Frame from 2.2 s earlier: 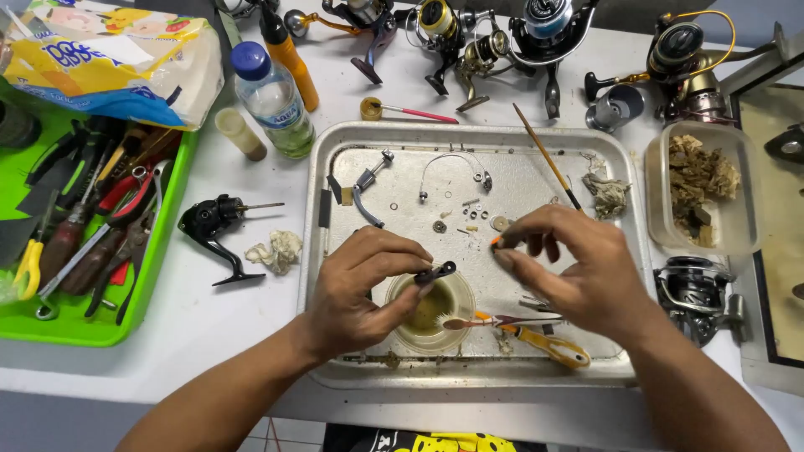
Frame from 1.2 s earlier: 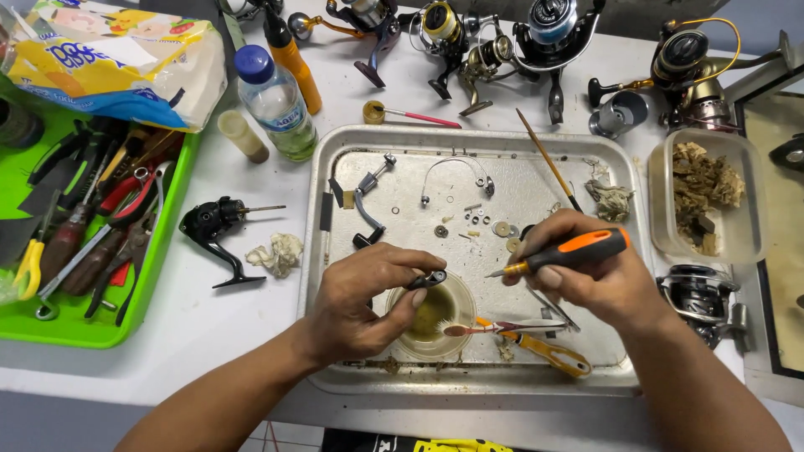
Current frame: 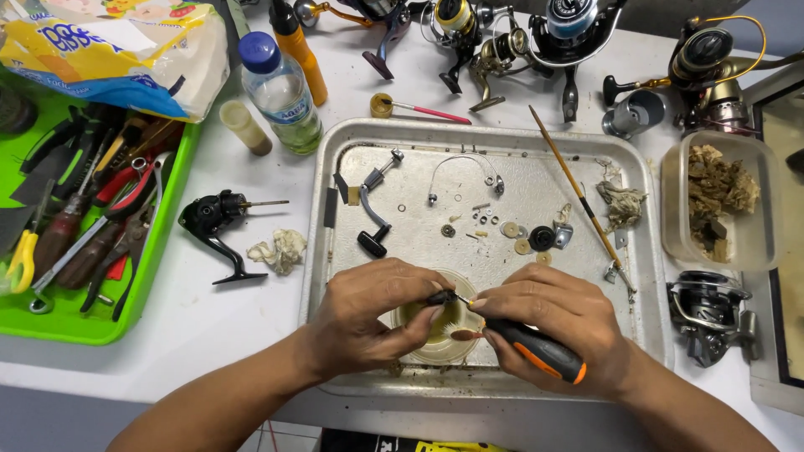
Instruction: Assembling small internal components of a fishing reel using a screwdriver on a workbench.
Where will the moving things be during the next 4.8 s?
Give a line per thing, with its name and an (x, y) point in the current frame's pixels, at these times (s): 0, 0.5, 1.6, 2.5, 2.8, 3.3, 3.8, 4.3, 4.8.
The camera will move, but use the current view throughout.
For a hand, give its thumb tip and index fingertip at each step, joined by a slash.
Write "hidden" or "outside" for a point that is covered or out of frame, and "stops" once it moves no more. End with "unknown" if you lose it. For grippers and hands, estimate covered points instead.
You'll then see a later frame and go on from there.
small black reel bail arm piece: (441, 298) (447, 299) (448, 315) (447, 318) (445, 301) (449, 283) (451, 278) (455, 261) (470, 251)
black and orange precision screwdriver: (528, 344) (531, 297) (528, 286) (532, 287) (531, 279) (532, 273) (528, 263) (583, 276) (586, 283)
left hand: (440, 310)/(446, 292) (439, 309)/(453, 289) (435, 311)/(456, 305) (433, 311)/(451, 308) (428, 300)/(449, 291) (442, 285)/(455, 279) (444, 281)/(460, 275) (441, 250)/(451, 241) (466, 243)/(464, 248)
right hand: (478, 331)/(477, 307) (498, 311)/(481, 295) (491, 295)/(480, 310) (490, 291)/(486, 313) (488, 283)/(486, 301) (491, 273)/(490, 287) (501, 254)/(503, 283) (539, 278)/(535, 251) (547, 290)/(540, 267)

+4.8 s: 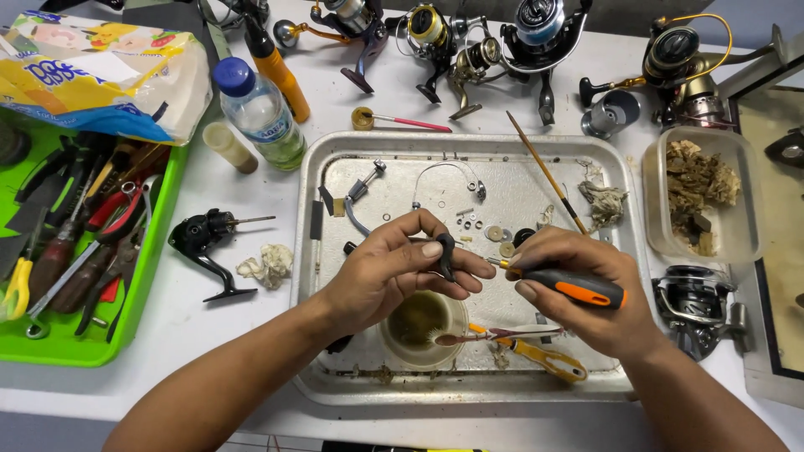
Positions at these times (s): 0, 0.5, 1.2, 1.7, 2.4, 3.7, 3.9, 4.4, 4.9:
small black reel bail arm piece: (445, 255) (442, 246) (411, 235) (425, 260) (437, 264) stops
black and orange precision screwdriver: (560, 281) (589, 262) (636, 183) (654, 175) (546, 279) (535, 254) (527, 255) (521, 271) (517, 272)
left hand: (439, 248)/(439, 253) (435, 240)/(438, 243) (403, 235)/(412, 225) (405, 256)/(423, 247) (429, 270)/(445, 255) (428, 272)/(442, 256) (429, 273)/(442, 256) (428, 276)/(434, 257) (429, 273)/(435, 256)
right hand: (523, 290)/(515, 267) (547, 272)/(543, 254) (604, 191)/(632, 204) (613, 179)/(640, 174) (507, 292)/(505, 266) (497, 257)/(498, 248) (490, 260)/(491, 252) (482, 268)/(492, 260) (478, 269)/(488, 260)

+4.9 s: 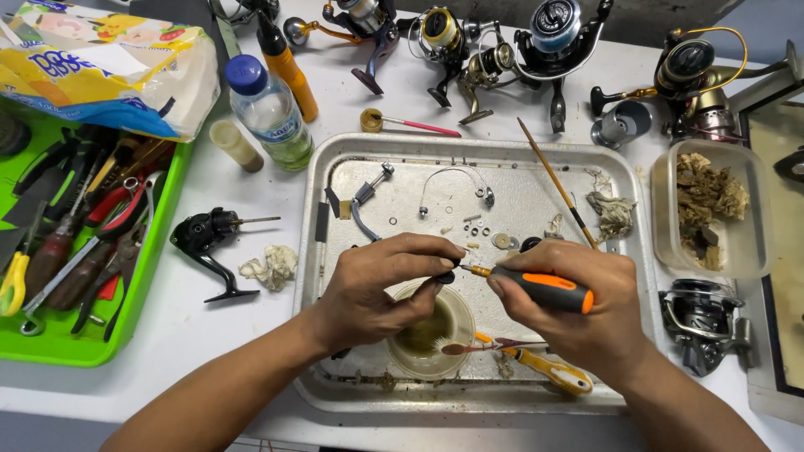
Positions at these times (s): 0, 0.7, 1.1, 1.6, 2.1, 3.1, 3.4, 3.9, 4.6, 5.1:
small black reel bail arm piece: (446, 274) (441, 255) (440, 257) (441, 264) (438, 269) (440, 267) (442, 268) (448, 251) (456, 237) (454, 231)
black and orange precision screwdriver: (533, 286) (517, 297) (528, 284) (533, 285) (533, 285) (529, 285) (524, 288) (520, 277) (531, 258) (561, 254)
left hand: (442, 284)/(450, 268) (434, 261)/(447, 248) (433, 259)/(441, 250) (432, 261)/(440, 254) (432, 266)/(442, 259) (436, 262)/(447, 253) (438, 268)/(452, 257) (445, 249)/(459, 246) (454, 233)/(466, 228) (442, 227)/(454, 218)
right hand: (492, 282)/(502, 273) (479, 293)/(492, 270) (489, 285)/(497, 269) (496, 291)/(498, 272) (500, 292)/(498, 278) (496, 297)/(488, 277) (492, 300)/(485, 280) (489, 287)/(479, 269) (501, 268)/(492, 251) (531, 265)/(529, 238)

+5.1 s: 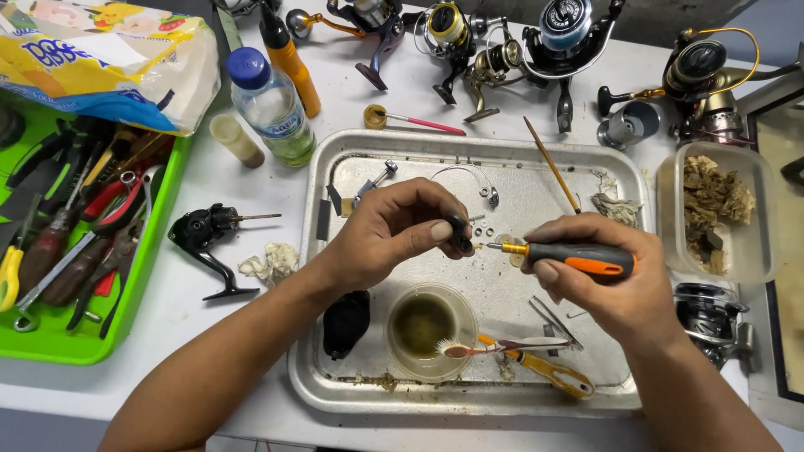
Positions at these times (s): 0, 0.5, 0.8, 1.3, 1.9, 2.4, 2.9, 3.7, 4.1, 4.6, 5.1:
small black reel bail arm piece: (460, 234) (467, 248) (473, 254) (469, 246) (462, 244) (461, 245) (462, 248) (460, 265) (462, 268) stops
black and orange precision screwdriver: (568, 257) (555, 276) (547, 283) (536, 287) (538, 306) (546, 313) (554, 299) (553, 296) (546, 309) (539, 307) (538, 293)
left hand: (448, 229)/(460, 220) (462, 249)/(473, 241) (469, 257)/(481, 251) (467, 248)/(477, 241) (452, 236)/(466, 233) (451, 237)/(463, 235) (452, 241)/(465, 236) (452, 257)/(466, 255) (457, 260)/(466, 261) (457, 258)/(466, 262) (464, 266)/(468, 269)
right hand: (537, 268)/(535, 240) (518, 283)/(517, 259) (508, 286)/(509, 265) (498, 286)/(504, 262) (503, 296)/(505, 274) (505, 302)/(512, 283) (515, 298)/(516, 278) (517, 301)/(510, 281) (508, 311)/(506, 293) (501, 305)/(498, 287) (499, 295)/(500, 283)

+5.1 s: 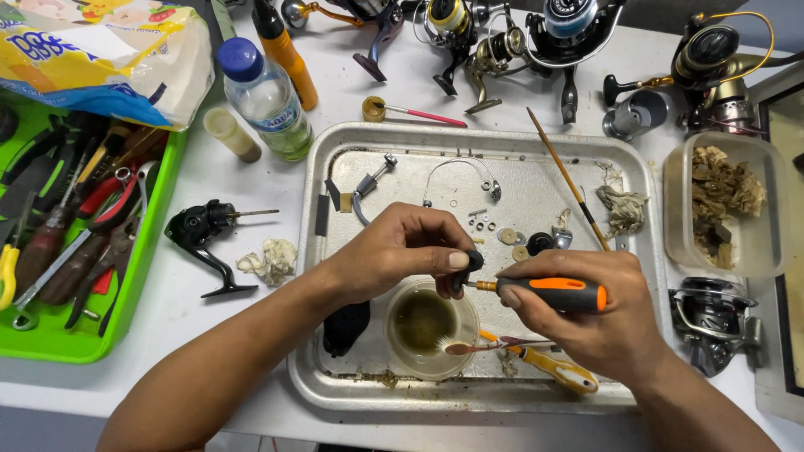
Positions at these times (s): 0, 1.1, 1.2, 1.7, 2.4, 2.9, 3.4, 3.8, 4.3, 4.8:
small black reel bail arm piece: (466, 269) (467, 247) (465, 244) (459, 241) (465, 259) (462, 268) stops
black and orange precision screwdriver: (543, 291) (547, 256) (545, 248) (582, 283) (560, 302) (554, 319) (561, 317) (553, 316) (546, 314) (553, 305)
left hand: (466, 264)/(470, 267) (462, 240)/(476, 236) (458, 237)/(473, 232) (447, 236)/(463, 229) (457, 250)/(469, 252) (456, 258)/(470, 259) stops
right hand: (502, 293)/(503, 281) (520, 247)/(512, 272) (527, 235)/(516, 265) (550, 282)/(545, 262) (518, 297)/(522, 279) (509, 318)/(509, 292) (516, 315)/(515, 290) (509, 318)/(504, 294) (503, 314)/(501, 291) (516, 305)/(508, 288)

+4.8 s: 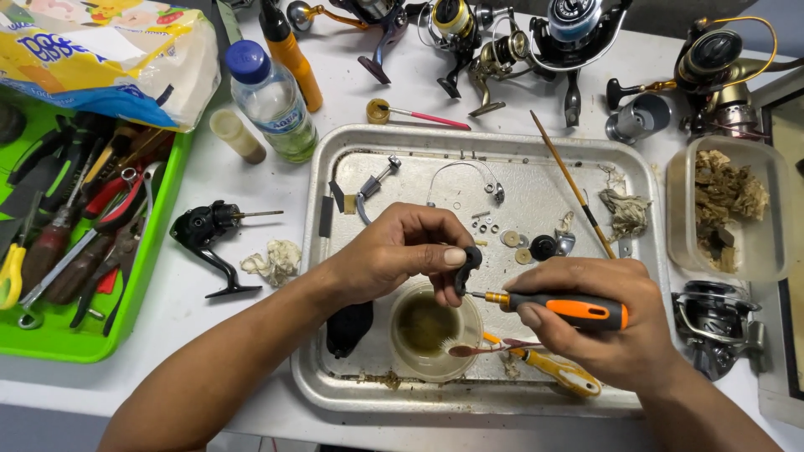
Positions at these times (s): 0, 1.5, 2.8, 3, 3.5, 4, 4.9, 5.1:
small black reel bail arm piece: (466, 269) (468, 272) (464, 272) (465, 267) (467, 261) (462, 249) (479, 242) (470, 234)
black and orange precision screwdriver: (558, 308) (556, 303) (546, 308) (549, 298) (554, 273) (580, 283) (571, 262) (567, 266)
left hand: (462, 261)/(471, 262) (463, 263)/(474, 264) (463, 264)/(468, 267) (463, 260)/(469, 261) (462, 254)/(473, 250) (450, 250)/(459, 234) (471, 256)/(471, 248) (470, 245)/(462, 210)
right hand: (520, 308)/(513, 291) (516, 304)/(511, 286) (510, 305)/(505, 289) (515, 296)/(508, 283) (528, 266)/(512, 272) (549, 291)/(539, 260) (539, 264)/(528, 231) (535, 263)/(548, 242)

